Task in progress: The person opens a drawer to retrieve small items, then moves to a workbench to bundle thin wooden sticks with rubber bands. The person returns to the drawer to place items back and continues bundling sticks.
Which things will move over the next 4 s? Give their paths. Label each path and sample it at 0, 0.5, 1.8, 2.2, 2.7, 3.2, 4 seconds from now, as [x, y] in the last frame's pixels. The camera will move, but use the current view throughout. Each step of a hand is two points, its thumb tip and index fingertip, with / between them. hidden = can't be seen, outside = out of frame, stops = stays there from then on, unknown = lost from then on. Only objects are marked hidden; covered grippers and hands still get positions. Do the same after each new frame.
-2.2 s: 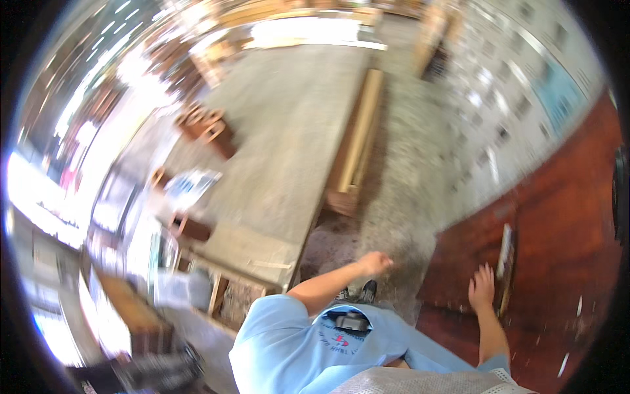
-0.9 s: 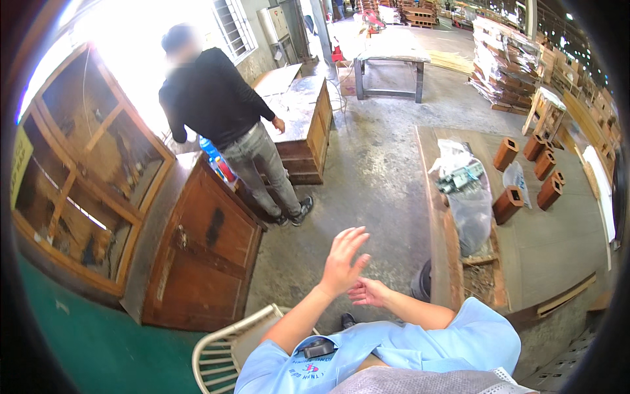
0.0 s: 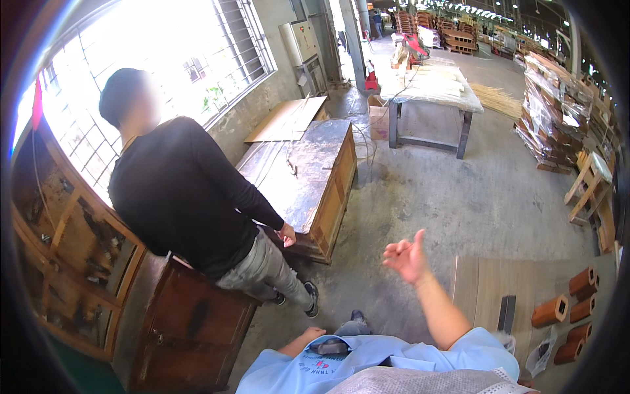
left hand: [331, 328]/[328, 331] [362, 215]/[361, 221] [366, 110]/[365, 114] [359, 118]/[361, 121] [336, 97]/[336, 101] [337, 96]/[337, 100] [352, 70]/[353, 71]
right hand: [423, 228]/[404, 249] [539, 133]/[532, 116] [396, 99]/[397, 101] [381, 87]/[384, 83] [381, 93]/[382, 92] [382, 94]/[384, 93] [371, 92]/[375, 94]

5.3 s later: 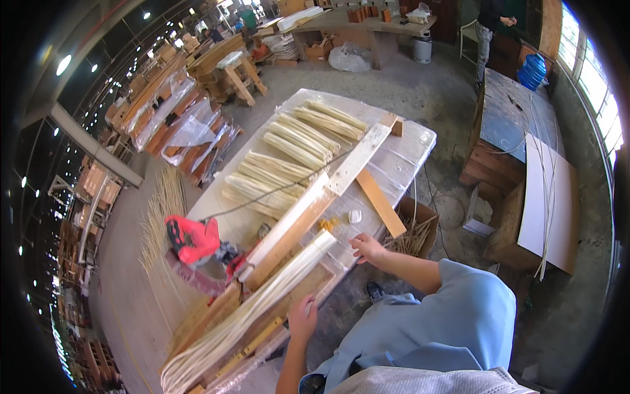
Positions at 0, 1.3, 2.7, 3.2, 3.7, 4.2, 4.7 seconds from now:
bundle of long thin pale sticks: [246, 310] [262, 306] [258, 320] [252, 321] stops
yellow rubber band: hidden hidden [342, 223] [325, 235] [307, 244] [323, 274] [326, 243]
left hand: [316, 302]/[312, 294] [308, 276]/[294, 255] [314, 273]/[298, 255] [328, 240]/[324, 235] [302, 249]/[304, 250] [316, 279]/[312, 275] [317, 246]/[312, 246]
right hand: [347, 240]/[352, 242] [340, 237]/[341, 236] [337, 220]/[338, 223] [328, 233]/[330, 235] [312, 237]/[311, 237] [338, 273]/[339, 276] [333, 250]/[341, 236]

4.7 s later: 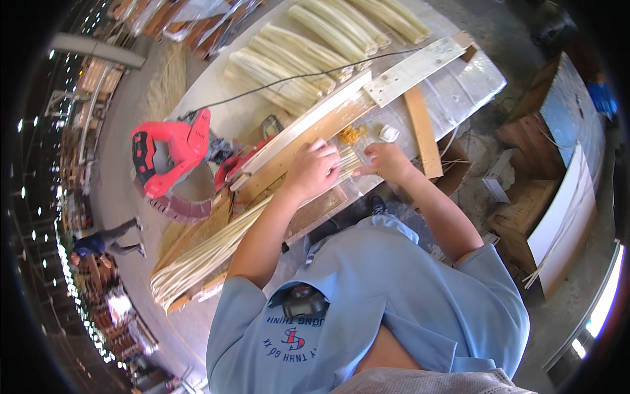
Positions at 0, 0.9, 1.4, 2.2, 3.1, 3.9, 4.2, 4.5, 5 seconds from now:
bundle of long thin pale sticks: [251, 222] [261, 235] [265, 231] [250, 230] [250, 226] [250, 230] [258, 222] [273, 197] [303, 192]
yellow rubber band: [350, 164] [347, 180] [359, 170] [357, 168] [350, 169] hidden hidden hidden hidden
left hand: [339, 168]/[333, 167] [330, 185]/[321, 186] [347, 168]/[337, 169] [346, 153]/[339, 154] [344, 161]/[342, 161] [336, 199]/[326, 178] [336, 198]/[324, 180] [340, 192]/[333, 169] [335, 193]/[341, 172]
right hand: [357, 175]/[369, 155] [366, 172]/[354, 180] [397, 148]/[389, 155] [375, 175]/[377, 176] [351, 176]/[347, 168] [334, 196]/[340, 204] [330, 226]/[334, 233] [310, 221]/[302, 208] [310, 198]/[325, 173]

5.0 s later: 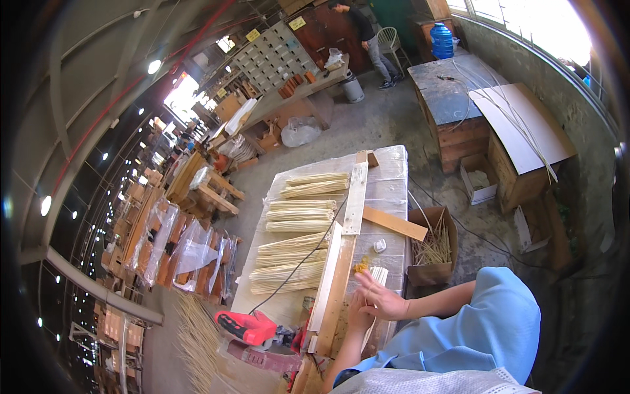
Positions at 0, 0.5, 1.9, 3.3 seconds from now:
bundle of long thin pale sticks: [364, 330] [371, 329] [372, 329] [343, 358]
left hand: [376, 299]/[369, 285] [369, 285]/[374, 280] [361, 268]/[364, 264] [355, 290]/[353, 289]
right hand: [362, 310]/[356, 287] [370, 285]/[393, 263] [369, 276]/[378, 286] [375, 286]/[376, 292]

